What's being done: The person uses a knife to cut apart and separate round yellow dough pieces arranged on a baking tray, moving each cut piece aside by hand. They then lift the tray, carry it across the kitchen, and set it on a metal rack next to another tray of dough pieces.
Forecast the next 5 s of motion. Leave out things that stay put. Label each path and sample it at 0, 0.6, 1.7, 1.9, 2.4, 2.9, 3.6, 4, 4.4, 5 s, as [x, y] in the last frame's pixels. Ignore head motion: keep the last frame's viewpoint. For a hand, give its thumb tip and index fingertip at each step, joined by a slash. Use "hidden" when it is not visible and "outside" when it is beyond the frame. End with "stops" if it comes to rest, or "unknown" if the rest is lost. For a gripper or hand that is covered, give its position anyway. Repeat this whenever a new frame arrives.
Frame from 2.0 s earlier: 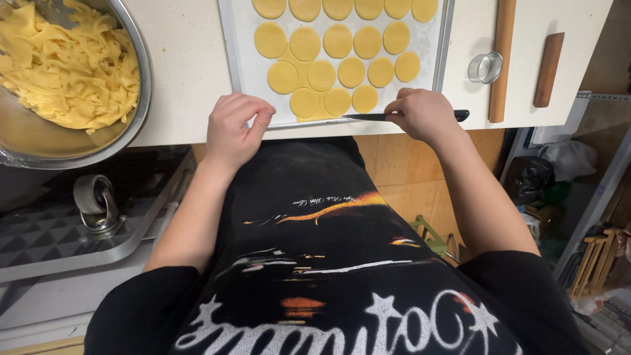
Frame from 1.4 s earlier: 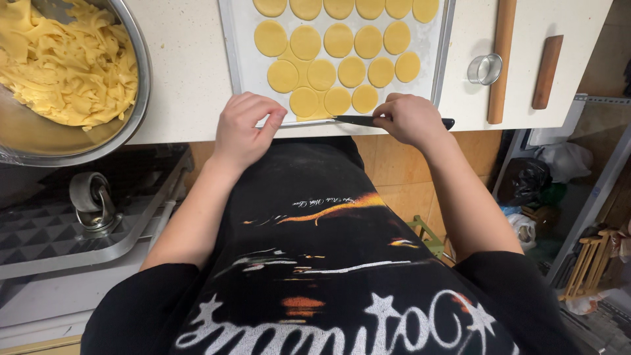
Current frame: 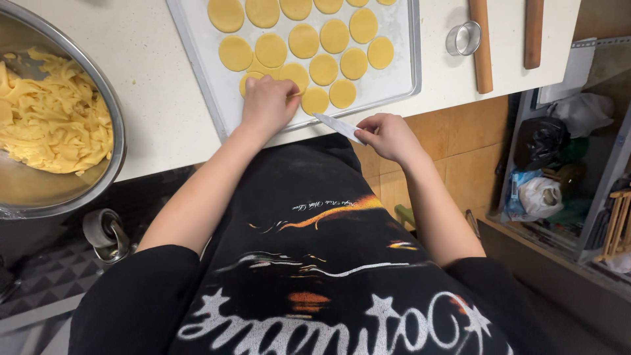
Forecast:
black-handled kitchen knife: [359, 136] [357, 130] [340, 98] [343, 105] [339, 106] [334, 107] [328, 106] [323, 104] [333, 109] [339, 116]
small yellow dough scrap: [298, 95] [273, 87] hidden hidden hidden hidden hidden hidden hidden hidden
left hand: [298, 98]/[295, 97] [286, 78]/[279, 75] [82, 121]/[45, 105] [127, 112]/[96, 90] [250, 125]/[241, 106] [257, 125]/[248, 107] [272, 102]/[274, 88] [278, 98]/[274, 84] [271, 88]/[268, 89] [266, 75]/[265, 76]
right hand: [357, 133]/[359, 131] [358, 129]/[358, 127] [341, 98]/[344, 96] [343, 105]/[347, 100] [341, 107]/[344, 104] [335, 105]/[338, 101] [327, 105]/[330, 102] [323, 103]/[328, 100] [333, 108]/[337, 105] [338, 115]/[341, 112]

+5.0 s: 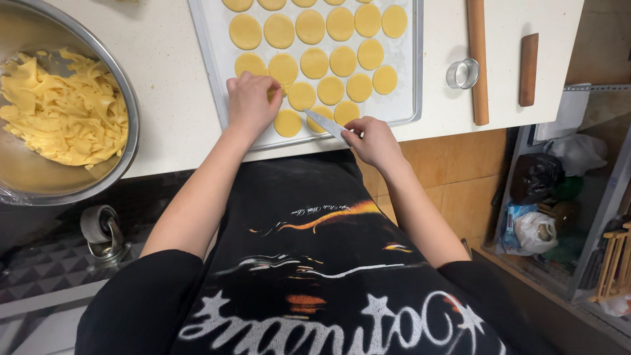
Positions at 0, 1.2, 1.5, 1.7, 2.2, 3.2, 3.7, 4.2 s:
black-handled kitchen knife: [344, 134] [344, 135] [341, 132] [339, 129] [339, 104] [392, 98] [398, 105] [402, 91]
webbed yellow dough scrap: [277, 91] [263, 76] [257, 76] [249, 71] [112, 63] hidden hidden hidden
left hand: [279, 91]/[278, 92] [276, 62]/[276, 57] [254, 55]/[256, 51] [241, 49]/[244, 45] [85, 68]/[75, 47] [293, 67]/[292, 42] [289, 59]/[287, 33] [279, 51]/[278, 45]
right hand: [343, 133]/[346, 131] [344, 134]/[347, 132] [343, 133]/[344, 130] [340, 129]/[341, 126] [341, 105]/[342, 101] [389, 106]/[393, 104] [396, 112]/[397, 109] [400, 97]/[401, 94]

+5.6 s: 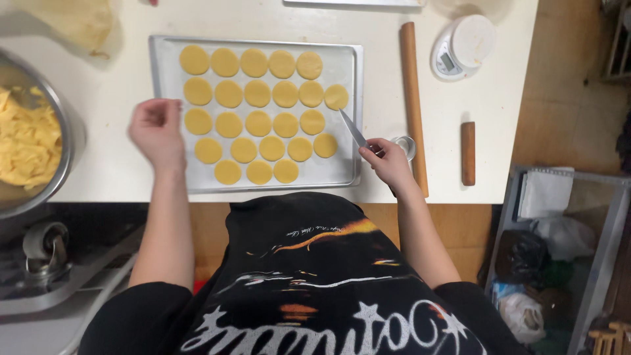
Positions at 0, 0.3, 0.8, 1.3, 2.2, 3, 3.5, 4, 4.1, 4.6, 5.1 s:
black-handled kitchen knife: [363, 143] [364, 133] [380, 117] [380, 105] stops
stainless steel folding table: outside outside outside outside outside outside outside outside outside outside [523, 320]
left hand: [176, 98]/[170, 102] [46, 130]/[33, 122] [35, 145]/[19, 139] [197, 119]/[189, 120] [308, 154]/[303, 154] [448, 270]/[452, 267] outside outside outside outside [614, 253]/[628, 252]
right hand: [361, 151]/[364, 147] [362, 135]/[366, 131] [377, 108]/[395, 97] [348, 135]/[363, 123] [354, 197]/[356, 199] outside outside outside outside outside outside

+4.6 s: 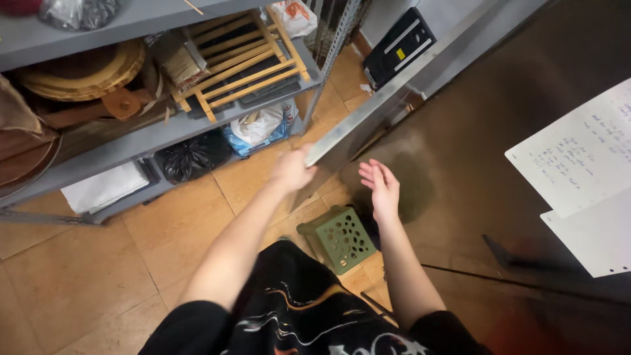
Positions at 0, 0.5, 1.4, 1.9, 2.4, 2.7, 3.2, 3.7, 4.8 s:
stainless steel folding table: [380, 118] [251, 181] [75, 240] outside outside outside outside outside outside
left hand: [314, 170]/[313, 148] [68, 252]/[58, 223] outside [41, 314]/[73, 275] outside outside outside outside outside
right hand: [377, 167]/[371, 161] [346, 126]/[342, 121] [221, 173]/[229, 153] outside outside outside outside outside outside

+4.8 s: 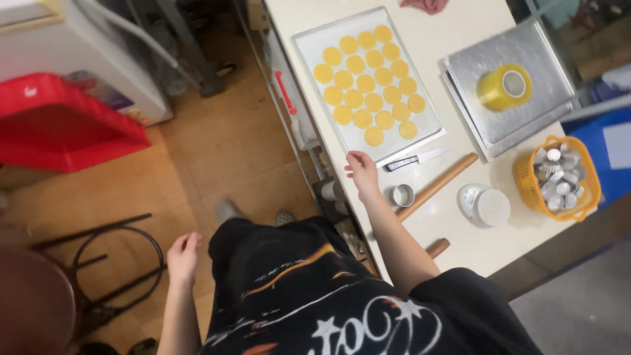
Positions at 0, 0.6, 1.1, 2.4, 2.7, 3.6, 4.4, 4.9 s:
baking tray with five rows of dough rounds: [370, 87] [378, 92] [373, 98] outside outside [579, 337] stops
left hand: [197, 223]/[200, 223] [251, 80]/[253, 85] [280, 99]/[282, 105] [422, 292]/[422, 289] [433, 286]/[431, 278] [321, 271]/[320, 268] [127, 166]/[125, 166] outside
right hand: [346, 148]/[346, 144] [381, 155]/[380, 178] [370, 161]/[361, 164] outside outside [404, 248]/[398, 241] [227, 107]/[224, 110] outside

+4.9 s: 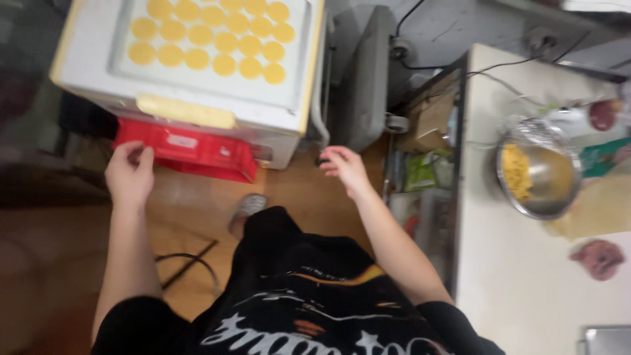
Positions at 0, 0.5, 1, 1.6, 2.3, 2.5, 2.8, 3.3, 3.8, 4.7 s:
baking tray with four rows of dough rounds: [211, 30] [211, 30] [261, 85] outside outside outside outside outside outside outside
left hand: [152, 138]/[143, 133] [129, 34]/[122, 47] [136, 54]/[147, 76] [423, 324]/[408, 315] outside outside outside outside outside outside
right hand: [325, 143]/[320, 140] [284, 101]/[299, 100] [327, 166]/[327, 170] outside outside outside outside outside outside outside

